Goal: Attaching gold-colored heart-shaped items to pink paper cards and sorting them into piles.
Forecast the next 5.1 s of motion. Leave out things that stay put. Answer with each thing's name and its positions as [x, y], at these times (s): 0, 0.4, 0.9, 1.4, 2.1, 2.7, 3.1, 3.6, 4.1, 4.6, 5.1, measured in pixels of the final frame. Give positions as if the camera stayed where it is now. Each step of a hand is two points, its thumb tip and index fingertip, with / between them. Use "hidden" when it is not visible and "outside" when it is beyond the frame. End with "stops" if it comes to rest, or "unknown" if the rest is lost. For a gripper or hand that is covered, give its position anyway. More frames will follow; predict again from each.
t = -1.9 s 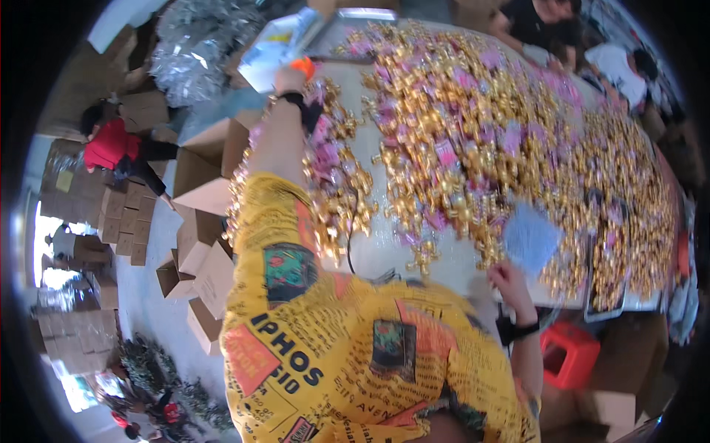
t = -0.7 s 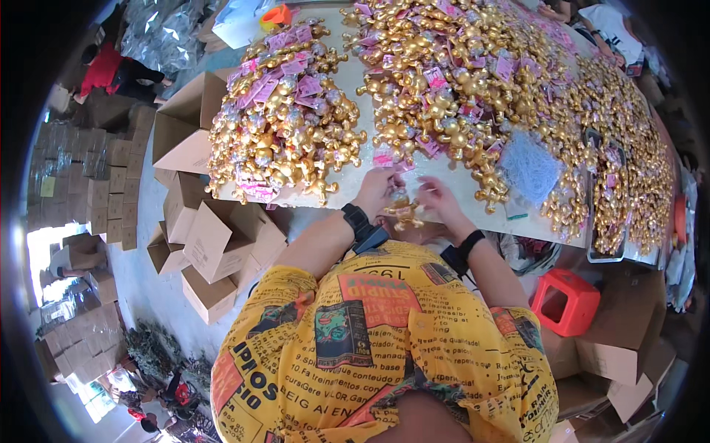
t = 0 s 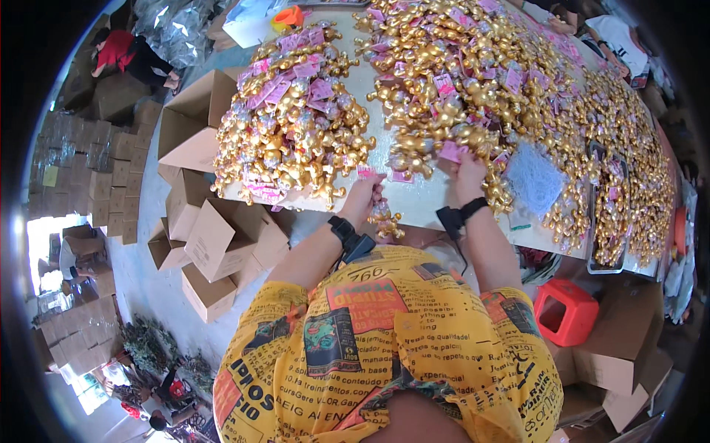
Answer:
bunch of gold bear keychains with pink cards: [382, 210] [378, 207] [400, 187] [417, 179] [427, 183] [428, 176] [431, 167] [424, 154] [425, 151] [401, 124] [420, 158]
gold bear keychain with pink card: [449, 154] [480, 164] [459, 193] hidden hidden hidden hidden hidden hidden hidden hidden
left hand: [376, 181]/[384, 178] [384, 169]/[388, 173] [410, 171]/[408, 167] [421, 174]/[424, 164] [426, 147]/[445, 171] [410, 137]/[438, 152] [423, 142]/[441, 159] [413, 131]/[428, 144] [414, 122]/[431, 134] [383, 106]/[407, 110] [412, 127]/[433, 141]
right hand: [457, 150]/[459, 151] [492, 151]/[496, 151] [479, 180]/[483, 180] [448, 170]/[449, 169] [444, 168]/[445, 165] [442, 160]/[446, 148] [443, 159]/[449, 153] [439, 152]/[445, 146] [440, 141]/[446, 137] [444, 147]/[446, 143] [435, 127]/[436, 120]

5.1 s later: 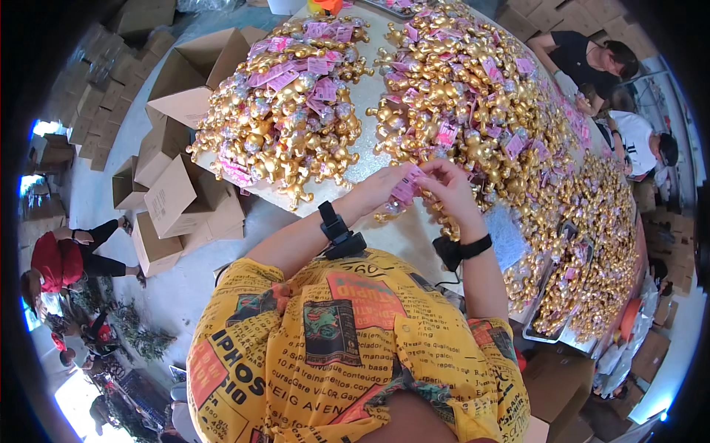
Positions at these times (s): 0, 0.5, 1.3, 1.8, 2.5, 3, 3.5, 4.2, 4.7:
bunch of gold bear keychains with pink cards: [401, 195] [390, 199] [383, 180] [399, 205] [378, 208] [366, 205] [365, 208] [418, 217] [456, 210]
gold bear keychain with bright pink card: [445, 138] [444, 150] [429, 191] hidden hidden hidden hidden hidden hidden
left hand: [405, 163]/[420, 182] [408, 177]/[410, 170] [387, 167]/[385, 164] [404, 188]/[406, 180] [398, 202]/[401, 186] [387, 199]/[385, 183] [384, 198]/[383, 183] [429, 168]/[440, 180] [466, 176]/[465, 176]
right hand: [428, 170]/[431, 164] [454, 149]/[456, 152] [434, 185]/[436, 187] [418, 196]/[421, 187] [418, 183]/[417, 178] [430, 162]/[434, 166] [426, 181]/[432, 168] [430, 232]/[433, 194] [476, 228]/[482, 189]

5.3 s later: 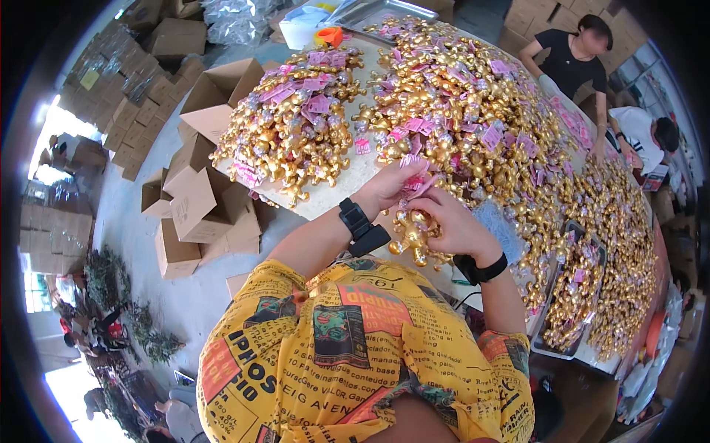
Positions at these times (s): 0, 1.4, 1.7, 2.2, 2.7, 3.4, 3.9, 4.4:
bunch of gold bear keychains with pink cards: [414, 210] [393, 169] [410, 161] [420, 182] [423, 190] [387, 182] [370, 181] [391, 182]
left hand: [420, 159]/[433, 171] [410, 158]/[413, 158] [426, 163]/[429, 141] [440, 179]/[445, 152] [441, 182]/[451, 157] [393, 160]/[404, 162] [385, 168]/[386, 159] [404, 180]/[406, 167]
right hand: [431, 238]/[413, 207] [495, 100]/[505, 85] [421, 168]/[418, 119] [420, 177]/[435, 142] [423, 178]/[436, 145] [487, 98]/[498, 88] [392, 160]/[369, 140] [461, 191]/[461, 177]

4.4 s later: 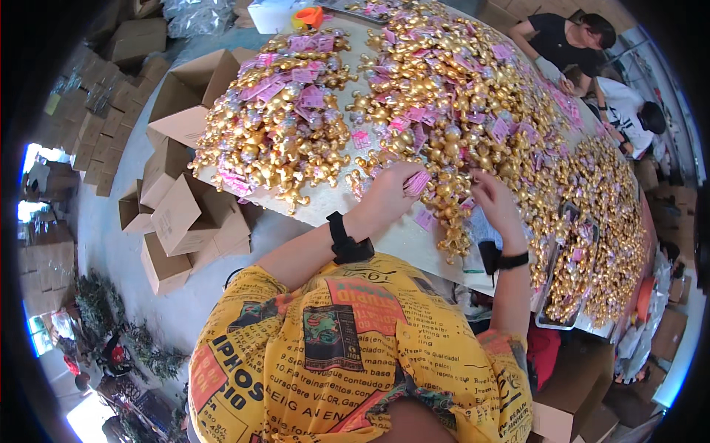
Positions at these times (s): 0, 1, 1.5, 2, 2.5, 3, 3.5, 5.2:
bunch of gold bear keychains with pink cards: [408, 188] [434, 215] [444, 223] [446, 226] [433, 220] [423, 217] [419, 215] [417, 219]
thin clear plastic loop tie: hidden hidden [504, 223] [491, 206] [471, 193] [446, 182] [447, 178] [435, 189]
left hand: [422, 186]/[423, 171] [450, 203]/[451, 195] [464, 215]/[470, 207] [473, 204]/[469, 211] [456, 192]/[461, 200] [444, 194]/[447, 197] [436, 191]/[442, 196] [433, 194]/[437, 199]
right hand: [475, 190]/[473, 175] [478, 242]/[477, 236] [510, 222]/[506, 220] [499, 212]/[498, 208] [481, 200]/[482, 193] [458, 187]/[457, 180] [462, 186]/[462, 181] [447, 193]/[445, 187]

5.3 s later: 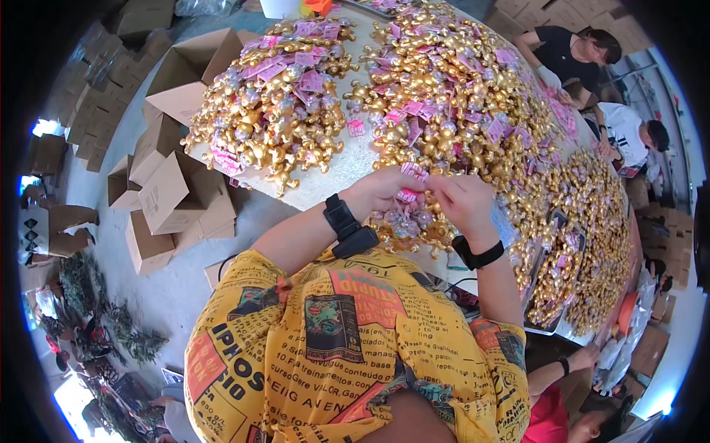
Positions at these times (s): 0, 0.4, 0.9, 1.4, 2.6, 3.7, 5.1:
bunch of gold bear keychains with pink cards: [408, 208] [403, 202] [392, 204] [375, 196] [381, 199] [378, 196] [379, 203]
thin clear plastic loop tie: [428, 179] [418, 173] [418, 170] [414, 183] [420, 163] [429, 160] [394, 168]
left hand: [425, 185]/[429, 190] [422, 186]/[431, 182] [414, 188]/[419, 180] [396, 161]/[401, 167] [392, 153]/[389, 159] [396, 164]/[390, 168] [392, 169]/[389, 182]
right hand: [438, 186]/[437, 180] [427, 186]/[426, 176] [425, 167]/[423, 167] [437, 191]/[436, 191] [452, 175]/[452, 173] [467, 159]/[468, 162] [402, 175]/[400, 167]

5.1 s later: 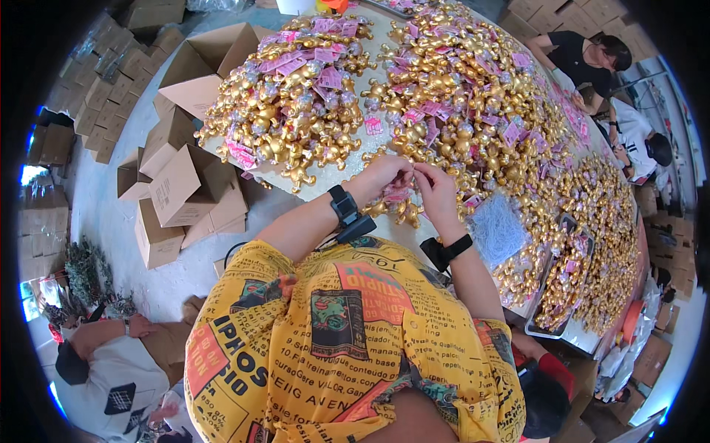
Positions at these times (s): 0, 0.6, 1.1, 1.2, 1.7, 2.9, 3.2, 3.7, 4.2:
bunch of gold bear keychains with pink cards: [396, 200] [392, 195] [354, 115] [319, 61] [308, 2] [317, 23] stops
small bunch of gold bear keychains with pink cards: hidden hidden hidden hidden hidden [400, 96] [373, 145] [380, 165] [372, 165]
left hand: [409, 167]/[406, 179] [413, 174]/[415, 173] [363, 9]/[363, 17] outside outside [406, 97]/[405, 98] [386, 138]/[393, 147] [394, 141]/[398, 151] [378, 154]/[384, 153]
right hand: [420, 173]/[417, 165] [477, 151]/[476, 155] [597, 265]/[563, 269] [609, 325]/[577, 311] [643, 255]/[618, 288] [413, 90]/[413, 82] [405, 147]/[423, 125] [393, 183]/[383, 156] [414, 146]/[417, 141]

